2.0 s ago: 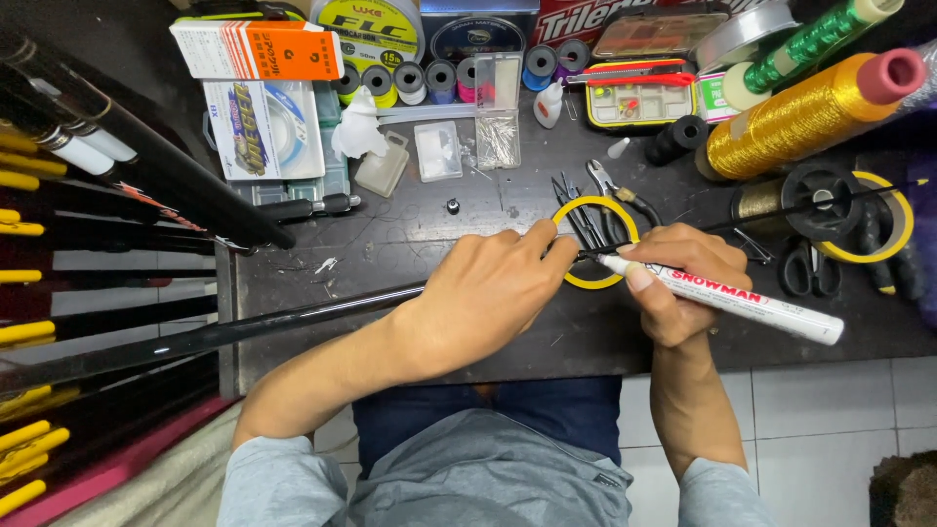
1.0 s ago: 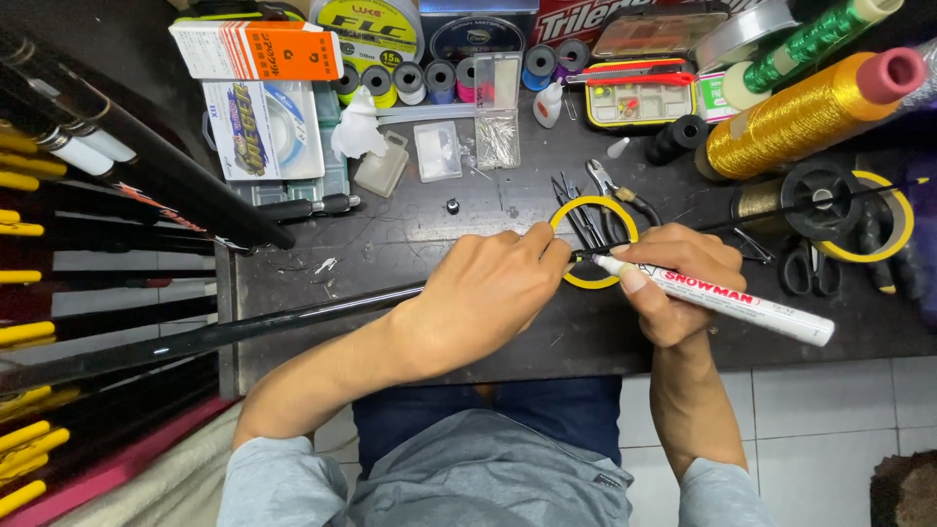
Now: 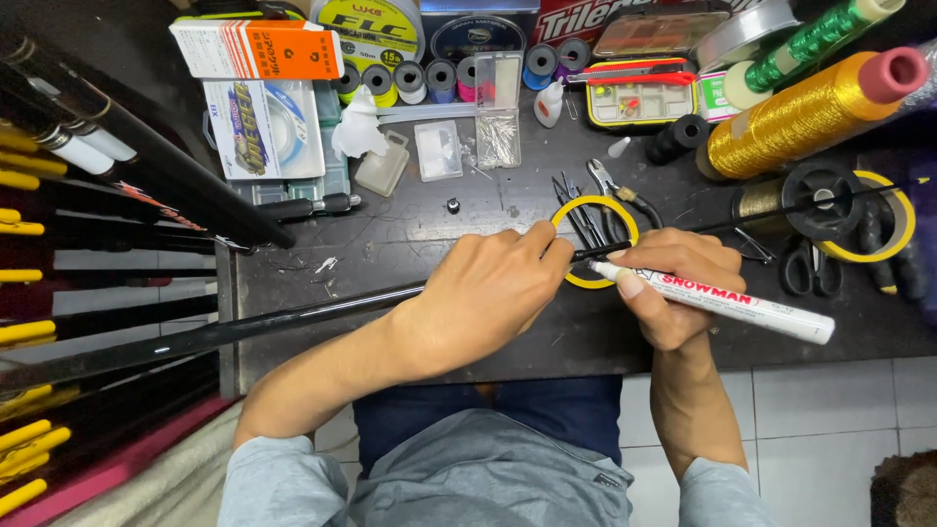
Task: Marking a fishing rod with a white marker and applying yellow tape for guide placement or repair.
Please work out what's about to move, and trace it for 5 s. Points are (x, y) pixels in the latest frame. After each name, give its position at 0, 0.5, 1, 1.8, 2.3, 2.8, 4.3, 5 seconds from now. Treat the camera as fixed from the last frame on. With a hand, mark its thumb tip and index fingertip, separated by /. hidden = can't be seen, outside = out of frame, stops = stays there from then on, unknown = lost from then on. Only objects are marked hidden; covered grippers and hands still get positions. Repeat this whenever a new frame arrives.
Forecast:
white Snowman marker: (712, 297) (715, 296) (712, 297) (707, 297) (716, 298) (719, 298) (693, 285) (637, 298)
left hand: (538, 275)/(543, 264) (539, 271)/(549, 259) (537, 271)/(544, 262) (538, 268)/(544, 262) (538, 269)/(544, 264) (540, 271)/(544, 262) (538, 281)/(549, 266) (528, 292)/(547, 265)
right hand: (620, 281)/(614, 266) (626, 275)/(623, 261) (624, 274)/(618, 259) (617, 275)/(611, 260) (624, 278)/(617, 267) (625, 282)/(621, 264) (628, 256)/(651, 240) (572, 273)/(593, 257)

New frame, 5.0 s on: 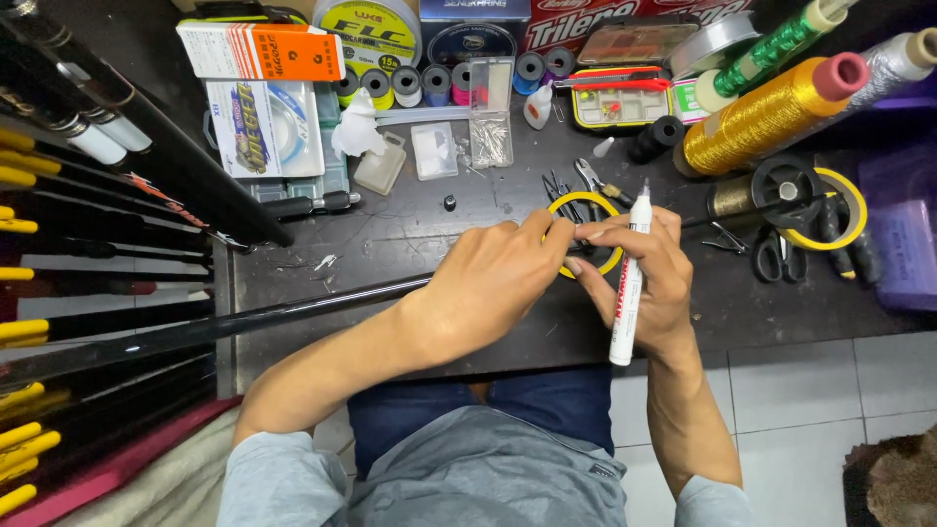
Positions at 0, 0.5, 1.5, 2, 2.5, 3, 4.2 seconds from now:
white Snowman marker: (631, 275) (625, 280) (645, 271) (648, 268) (650, 271) (731, 268) (751, 266)
left hand: (527, 277)/(546, 249) (526, 274)/(545, 248) (539, 278)/(552, 253) (550, 292)/(570, 252) (548, 293)/(570, 254) (554, 289)/(562, 257) (544, 266)/(564, 258)
right hand: (569, 256)/(590, 239) (566, 260)/(588, 261) (573, 257)/(609, 253) (574, 261)/(615, 248) (571, 272)/(616, 249) (753, 278)/(696, 205) (664, 253)/(660, 236)

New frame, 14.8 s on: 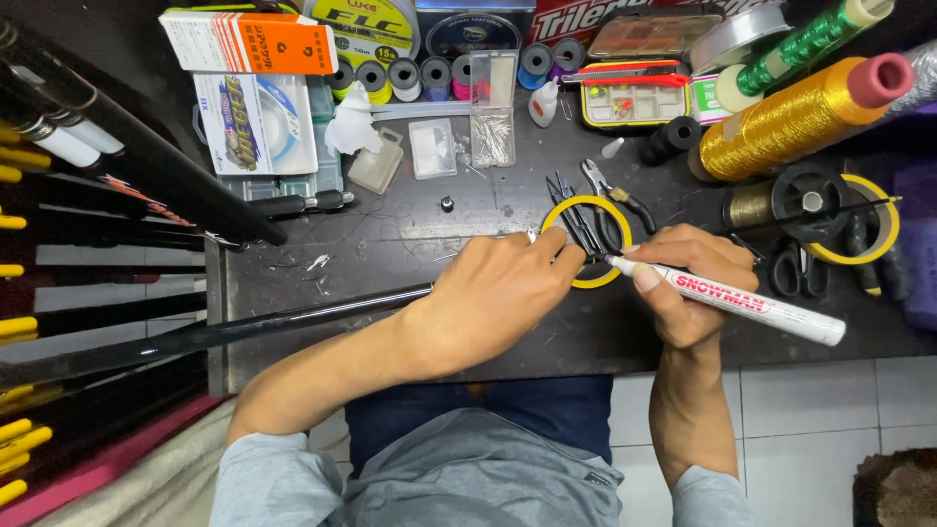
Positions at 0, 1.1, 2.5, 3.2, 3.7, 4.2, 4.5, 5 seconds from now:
white Snowman marker: (725, 297) (737, 306) (724, 303) (699, 284) (688, 282) (692, 287) stops
left hand: (543, 269)/(552, 267) (542, 271)/(549, 268) (545, 269)/(556, 269) (541, 271)/(556, 264) outside outside (492, 145)/(492, 151) unknown
right hand: (635, 271)/(629, 257) (630, 278)/(625, 264) (626, 264)/(620, 259) (674, 237)/(683, 211) (649, 237)/(665, 216) (643, 244)/(662, 219) stops

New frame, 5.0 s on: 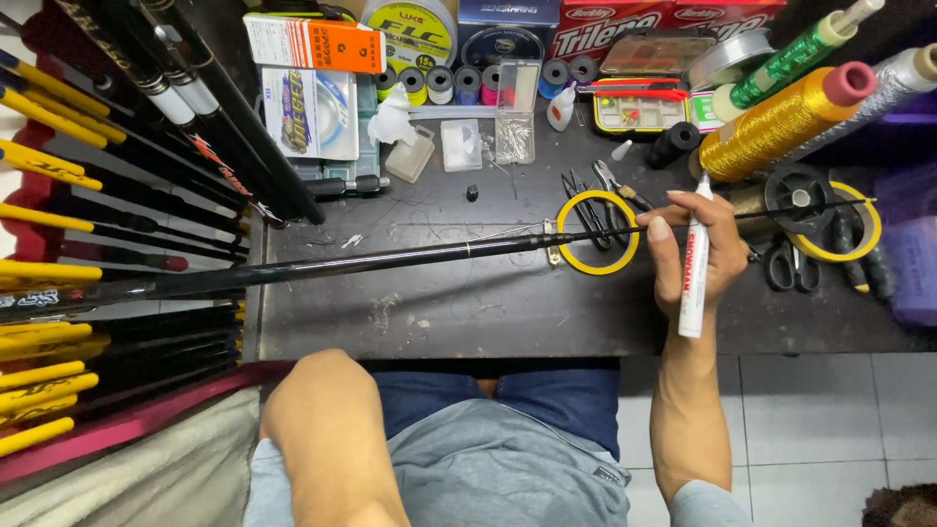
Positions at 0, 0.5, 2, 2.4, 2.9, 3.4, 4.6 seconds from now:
white Snowman marker: (695, 256) (699, 256) (737, 253) (727, 251) stops
right hand: (650, 219)/(664, 197) (659, 227)/(675, 197) (659, 238)/(655, 223) (648, 239)/(644, 230) (638, 230)/(638, 227) stops

